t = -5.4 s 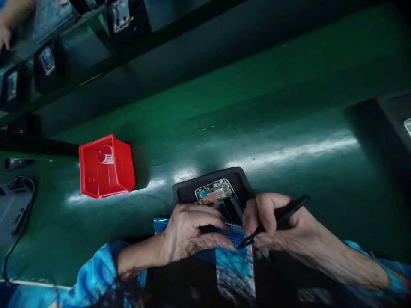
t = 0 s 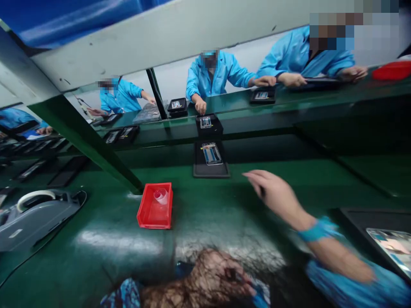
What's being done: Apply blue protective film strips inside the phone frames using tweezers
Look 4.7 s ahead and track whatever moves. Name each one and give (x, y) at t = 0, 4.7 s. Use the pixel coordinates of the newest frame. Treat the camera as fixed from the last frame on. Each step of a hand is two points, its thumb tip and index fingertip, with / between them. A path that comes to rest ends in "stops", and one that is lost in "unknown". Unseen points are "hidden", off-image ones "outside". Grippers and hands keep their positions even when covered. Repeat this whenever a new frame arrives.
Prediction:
right hand: (254, 183)/(249, 176) (278, 286)/(279, 297)

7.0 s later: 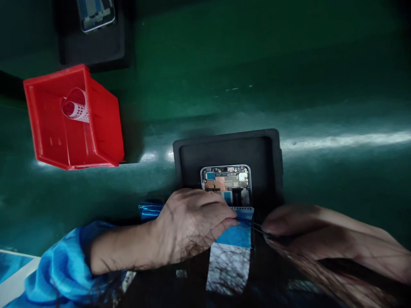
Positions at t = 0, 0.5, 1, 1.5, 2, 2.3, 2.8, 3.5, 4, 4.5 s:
black tweezers: hidden hidden (324, 269) (325, 231) (325, 242) (324, 244) (331, 223) (336, 208) (335, 210) (333, 231)

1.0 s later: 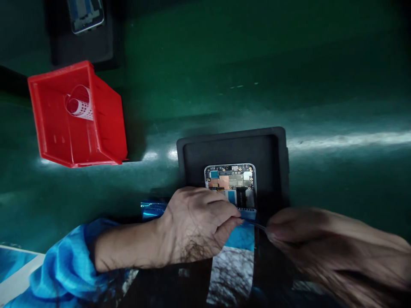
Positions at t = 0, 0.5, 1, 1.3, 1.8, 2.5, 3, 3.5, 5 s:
black tweezers: (334, 269) (335, 231) (334, 242) (333, 244) (341, 223) (347, 207) (346, 210) (343, 231) (332, 227)
left hand: (240, 219)/(238, 218) (236, 217)/(237, 219) (233, 218)/(236, 224) (235, 220)/(237, 223) (237, 217)/(237, 222) (236, 218)/(234, 221) (237, 219)/(235, 222) (238, 220)/(235, 222) (235, 223)/(233, 225)
right hand: (296, 261)/(306, 260) (279, 233)/(312, 250) (280, 236)/(301, 249) (279, 240)/(298, 252) (283, 222)/(313, 232) (279, 193)/(303, 204) (277, 196)/(295, 206) (271, 207)/(283, 215) (283, 212)/(287, 220)

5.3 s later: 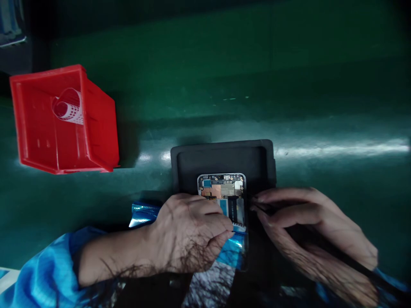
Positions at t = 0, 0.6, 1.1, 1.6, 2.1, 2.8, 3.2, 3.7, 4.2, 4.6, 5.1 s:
black tweezers: (315, 237) (324, 233) (331, 230) (330, 223) (313, 255) (328, 229) (325, 235) (322, 240) (319, 241) (316, 244) (320, 244)
sheet of blue film strips: (227, 249) (227, 250) (228, 251) (227, 252) (227, 251) (228, 250) (228, 250) (228, 251) (227, 250) (227, 250) (222, 263)
left hand: (229, 233)/(225, 234) (228, 234)/(227, 233) (228, 235)/(230, 234) (228, 233)/(226, 234) (228, 235)/(226, 235) (227, 234)/(227, 233) (228, 234)/(228, 234) (229, 234)/(229, 234) (228, 234)/(228, 233) (231, 235)/(229, 233) (239, 259)/(235, 259)
right hand: (269, 219)/(275, 229) (267, 215)/(278, 223) (266, 214)/(278, 220) (265, 209)/(274, 206) (265, 224)/(251, 219) (272, 215)/(282, 219) (268, 219)/(274, 221) (264, 218)/(267, 219) (269, 219)/(268, 220) (267, 220)/(265, 221) (268, 221)/(264, 218)

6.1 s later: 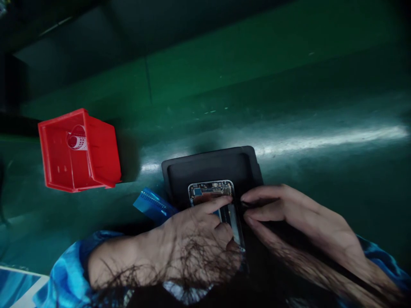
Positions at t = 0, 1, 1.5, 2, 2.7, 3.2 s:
black tweezers: (301, 244) (312, 232) (309, 234) (305, 235) (333, 276) hidden
sheet of blue film strips: (205, 261) (208, 262) (210, 267) (213, 267) (219, 259) (219, 257)
left hand: (232, 257)/(224, 257) (222, 257)/(222, 255) (218, 248)/(226, 253) (220, 250)/(222, 251) (219, 243)/(222, 238) (213, 244)/(222, 246)
right hand: (259, 228)/(253, 225) (263, 222)/(265, 226) unknown

